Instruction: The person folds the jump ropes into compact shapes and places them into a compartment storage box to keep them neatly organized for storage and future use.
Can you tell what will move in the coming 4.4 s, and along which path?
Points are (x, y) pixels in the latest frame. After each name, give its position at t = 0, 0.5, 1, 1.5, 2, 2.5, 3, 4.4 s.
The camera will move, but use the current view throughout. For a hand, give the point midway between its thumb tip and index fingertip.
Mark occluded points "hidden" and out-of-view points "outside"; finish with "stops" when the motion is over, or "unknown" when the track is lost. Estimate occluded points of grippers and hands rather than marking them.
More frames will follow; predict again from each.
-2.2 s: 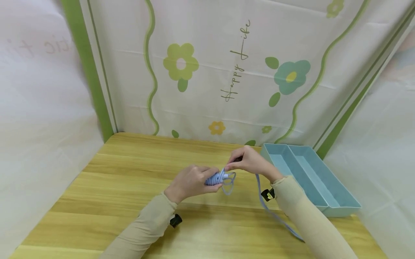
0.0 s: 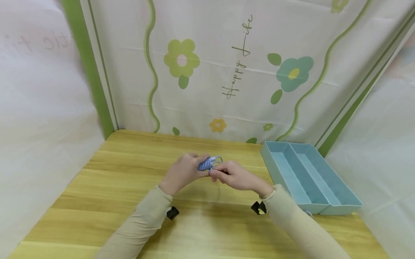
light blue jump rope: (207, 164) (210, 172) (208, 171) (208, 172) (211, 176) (212, 175) (212, 173) (206, 166)
left hand: (211, 167) (216, 176) (213, 174) (213, 175) (215, 179) (215, 180) (216, 175) (214, 168)
right hand: (213, 180) (218, 171) (216, 170) (215, 169) (218, 170) (221, 163) stops

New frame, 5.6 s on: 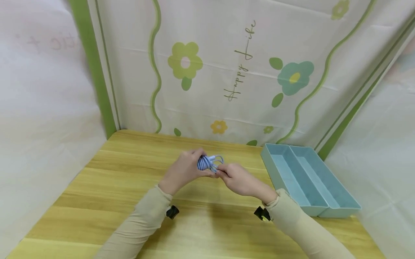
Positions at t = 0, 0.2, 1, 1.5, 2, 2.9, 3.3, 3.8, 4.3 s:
light blue jump rope: (206, 163) (208, 167) (207, 165) (213, 173) (217, 178) (217, 177) (214, 161) (215, 158) (216, 157)
left hand: (209, 169) (210, 173) (207, 169) (217, 179) (222, 184) (226, 178) (223, 163) (224, 162) (223, 159)
right hand: (217, 178) (215, 181) (215, 179) (218, 179) (225, 170) (228, 169) (229, 172) (224, 176) (221, 175)

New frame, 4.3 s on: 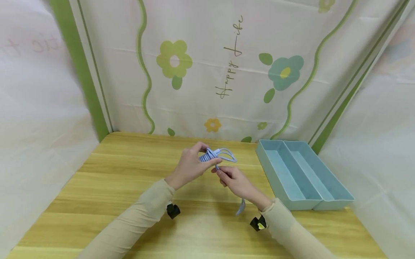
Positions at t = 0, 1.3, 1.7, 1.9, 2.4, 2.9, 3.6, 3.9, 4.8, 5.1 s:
light blue jump rope: (209, 155) (211, 161) (210, 159) (210, 158) (211, 169) (217, 181) (216, 179) (217, 181) (209, 160) (208, 161)
left hand: (215, 157) (216, 164) (213, 162) (211, 160) (214, 175) (223, 185) (224, 183) (225, 183) (218, 159) (217, 161)
right hand: (214, 173) (222, 178) (222, 178) (222, 179) (221, 175) (224, 172) (226, 170) (226, 170) (224, 179) (225, 178)

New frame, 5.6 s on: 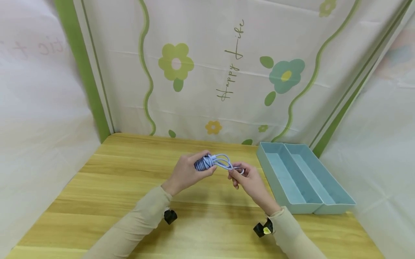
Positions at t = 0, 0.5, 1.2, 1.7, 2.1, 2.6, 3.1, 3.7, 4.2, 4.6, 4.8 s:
light blue jump rope: (206, 163) (206, 164) (210, 163) (210, 164) (212, 169) (214, 169) (213, 168) (206, 162) (202, 157) stops
left hand: (214, 164) (216, 165) (221, 164) (220, 164) (222, 169) (220, 170) (219, 169) (212, 162) (212, 157) (206, 150) (204, 148)
right hand: (228, 171) (236, 167) (243, 163) (235, 167) (227, 171) (231, 168) (232, 173) (236, 172) (236, 167) (230, 176) (228, 180)

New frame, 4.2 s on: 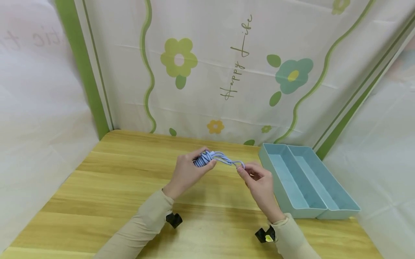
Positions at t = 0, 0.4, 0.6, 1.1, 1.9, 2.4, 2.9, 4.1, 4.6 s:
light blue jump rope: (204, 158) (202, 154) (203, 156) (201, 159) (204, 161) (203, 160) (202, 159) (216, 161) (218, 162)
left hand: (214, 159) (209, 151) (207, 150) (203, 149) (206, 153) (205, 153) (205, 153) (218, 152) (218, 151)
right hand: (240, 171) (233, 179) (231, 184) (231, 187) (230, 189) (229, 191) (227, 192) (225, 169) (225, 167)

